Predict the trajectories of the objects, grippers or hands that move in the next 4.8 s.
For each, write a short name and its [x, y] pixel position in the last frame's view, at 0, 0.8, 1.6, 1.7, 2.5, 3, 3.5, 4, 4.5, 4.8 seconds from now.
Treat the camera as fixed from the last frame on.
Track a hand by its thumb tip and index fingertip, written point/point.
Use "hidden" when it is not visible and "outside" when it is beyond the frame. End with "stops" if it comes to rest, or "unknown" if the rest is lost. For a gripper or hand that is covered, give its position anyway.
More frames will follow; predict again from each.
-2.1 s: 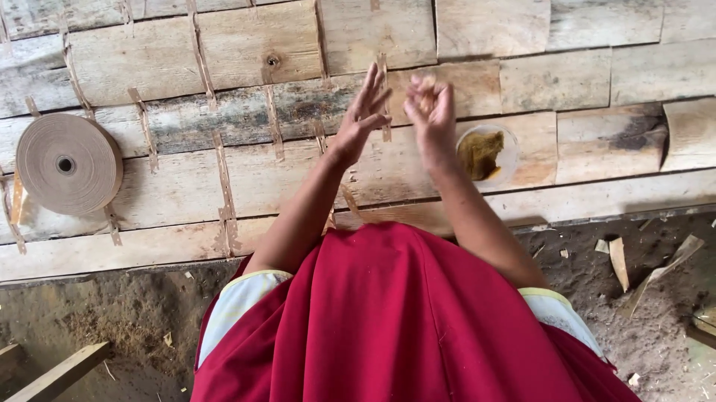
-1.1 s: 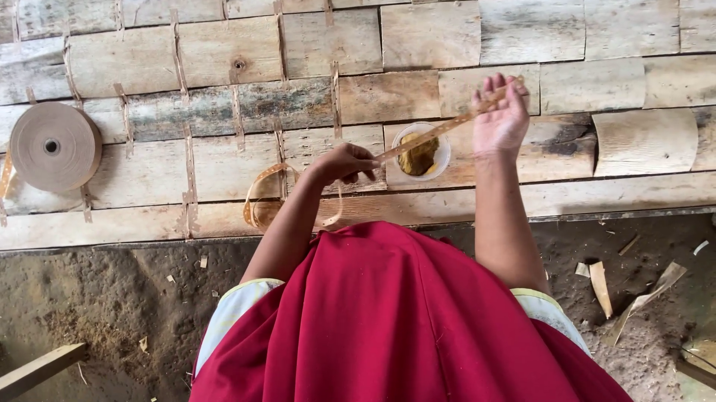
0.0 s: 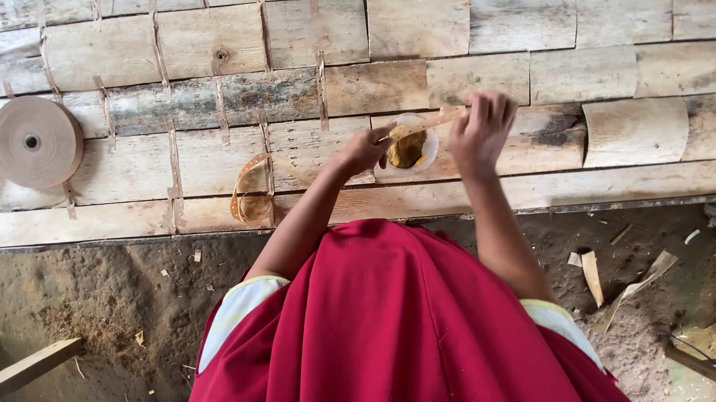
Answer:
brown perforated paper tape strip: [392, 134] [287, 169] [362, 146] [364, 150] [376, 149] [403, 112] [351, 128] [260, 181] [256, 177] [278, 167]
clear plastic cup with yellow sponge: [409, 144] [409, 144] [450, 146] [451, 146] [422, 95] [441, 92] [385, 78] [257, 109] [260, 107] [247, 108]
left hand: [390, 141]/[397, 126] [382, 149]/[393, 119] [336, 147]/[350, 103] [334, 153]/[349, 110] [382, 123]/[387, 111] [424, 111]/[431, 74] [357, 73]/[358, 57] [246, 119]/[219, 92] [267, 110]/[258, 104] [273, 93]/[281, 94]
right hand: [467, 108]/[466, 98] [389, 167]/[401, 135] [420, 153]/[438, 133] [427, 153]/[432, 149] [436, 102]/[433, 93] [426, 99]/[420, 90] [372, 101]/[367, 92] [256, 136]/[252, 135] [248, 144]/[241, 140] [293, 131]/[272, 128]

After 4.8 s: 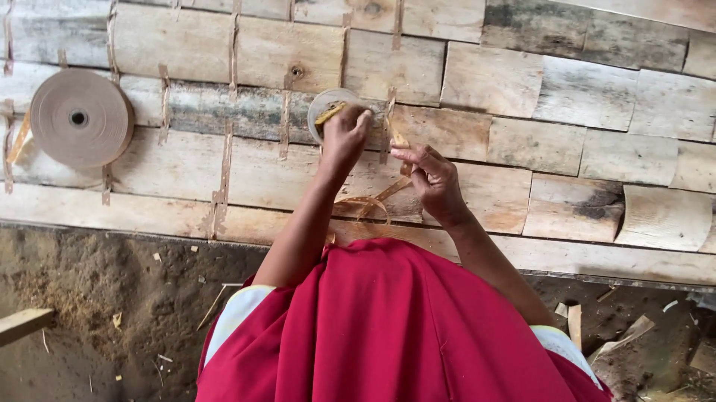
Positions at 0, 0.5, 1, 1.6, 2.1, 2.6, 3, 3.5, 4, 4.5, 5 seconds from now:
brown perforated paper tape strip: [386, 193] [429, 180] [486, 183] [438, 165] [430, 170] [429, 175] [430, 175] [426, 182] [427, 187] stops
left hand: [370, 110]/[374, 111] [444, 88]/[444, 81] outside [451, 46]/[448, 43] [437, 57]/[438, 53] [431, 56]/[427, 38] [443, 80]/[446, 66] [438, 103]/[444, 72] [440, 114]/[448, 99] [440, 127]/[449, 103] [440, 133]/[451, 107]
right hand: [407, 161]/[392, 155] [463, 178]/[465, 162] [504, 158]/[501, 158] [447, 141]/[444, 145] [438, 146]/[436, 149] [434, 150]/[434, 153] [438, 148]/[436, 152] [435, 152]/[433, 155] [434, 153]/[434, 160] [433, 152]/[429, 160] [441, 153]/[437, 159]

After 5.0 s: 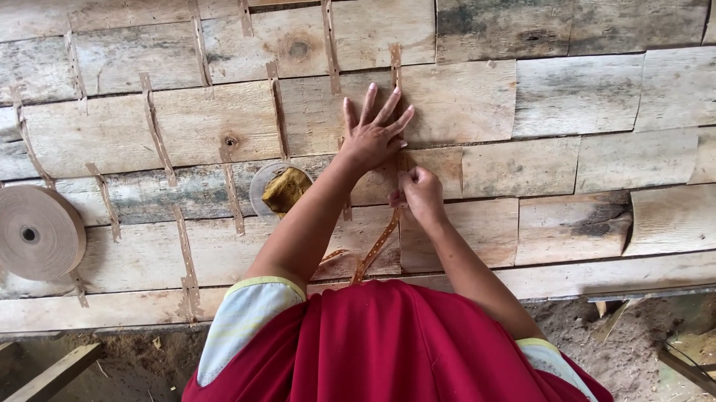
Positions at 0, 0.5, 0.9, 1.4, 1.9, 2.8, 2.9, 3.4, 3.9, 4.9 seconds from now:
brown perforated paper tape strip: [392, 226] [392, 224] [384, 230] [426, 193] [391, 185] [403, 179] [412, 203] [445, 228] [413, 191] [265, 239]
left hand: [404, 143]/[414, 109] [406, 159]/[413, 106] [404, 161]/[416, 106] [405, 160]/[398, 91] [409, 151]/[398, 82] [410, 150]/[393, 73] [411, 153]/[393, 75] [410, 160]/[400, 75] [423, 183]/[415, 114] [243, 256]/[256, 256]
right hand: [404, 176]/[399, 185] [403, 172]/[400, 181] [398, 169]/[395, 177] [461, 88]/[491, 72] [386, 56]/[441, 13] [383, 46]/[428, 10] [389, 69]/[429, 38] [407, 119]/[427, 96] [450, 140]/[468, 123] [342, 188]/[350, 182]

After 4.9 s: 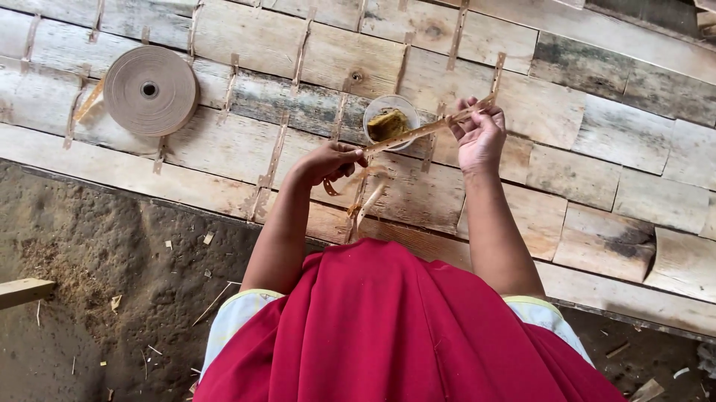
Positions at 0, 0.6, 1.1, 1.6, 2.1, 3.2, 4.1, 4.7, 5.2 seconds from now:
brown perforated paper tape strip: [386, 144] [376, 129] [361, 164] [356, 158] [485, 178] [493, 129] [484, 128] [481, 136] [483, 135]
left hand: [359, 152]/[365, 161] [374, 135]/[375, 145] [369, 128]/[371, 140] [371, 87]/[385, 95] [499, 143]/[497, 134] [522, 18]/[516, 15] [513, 38]/[517, 25] [502, 62]/[515, 32] [495, 63]/[514, 47]
right hand: [476, 112]/[487, 106] [441, 121]/[451, 102] [382, 158]/[378, 125] [392, 146]/[386, 133] [542, 99]/[533, 98] [511, 81]/[506, 86] [498, 85]/[497, 89] stops

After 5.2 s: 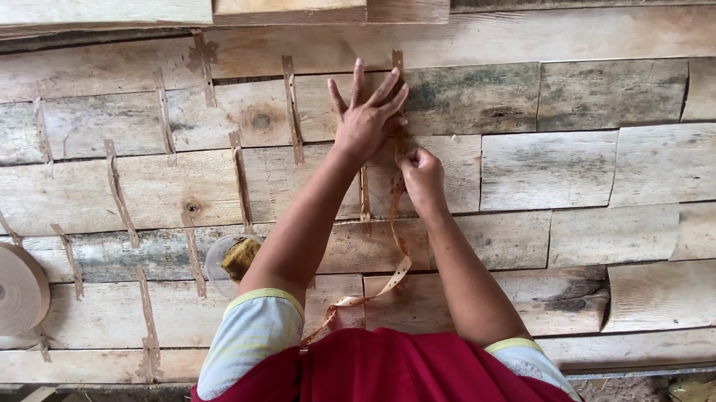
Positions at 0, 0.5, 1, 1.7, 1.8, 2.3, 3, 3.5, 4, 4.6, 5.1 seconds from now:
brown perforated paper tape strip: [394, 229] [396, 232] [406, 254] [409, 261] [408, 268] [418, 272] [425, 298] [338, 326] [259, 314] [247, 290] outside
left hand: [391, 115]/[409, 86] [409, 143]/[410, 86] [399, 148]/[409, 87] [410, 155]/[395, 79] [411, 154]/[396, 80] [410, 149]/[397, 70] [413, 154]/[418, 110] [320, 333]/[333, 321] [230, 328]/[242, 332] [258, 280]/[264, 291] [130, 385]/[157, 393]
right hand: [400, 161]/[402, 166] [399, 158]/[404, 165] [397, 159]/[399, 162] [392, 65]/[442, 50] [396, 58]/[442, 46] [411, 103]/[443, 76] [444, 190]/[460, 156] [418, 299]/[421, 292] [336, 262]/[350, 262] [270, 315]/[253, 293] [284, 294]/[266, 266]

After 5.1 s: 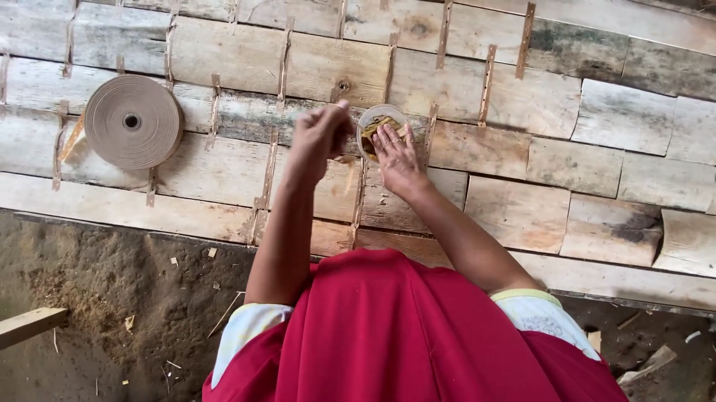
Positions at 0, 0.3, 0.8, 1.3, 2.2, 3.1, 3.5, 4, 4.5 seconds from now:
brown perforated paper tape strip: [341, 145] [337, 183] [444, 193] [480, 205] [474, 202] [492, 192] [492, 198] [520, 201] [476, 192]
left hand: [340, 105]/[350, 127] [324, 126]/[350, 131] [442, 211]/[444, 176] [471, 151]/[471, 146] [483, 136]/[478, 130] [543, 126]/[545, 129] [575, 139]/[590, 139] [554, 157]/[555, 154] [495, 135]/[488, 131]
right hand: [380, 169]/[375, 136] [398, 155]/[391, 128] [472, 144]/[460, 149] [486, 230]/[480, 238] [472, 237]/[466, 241] [437, 266]/[442, 277] [443, 280]/[446, 278] [496, 234]/[489, 230] [465, 228]/[460, 228]

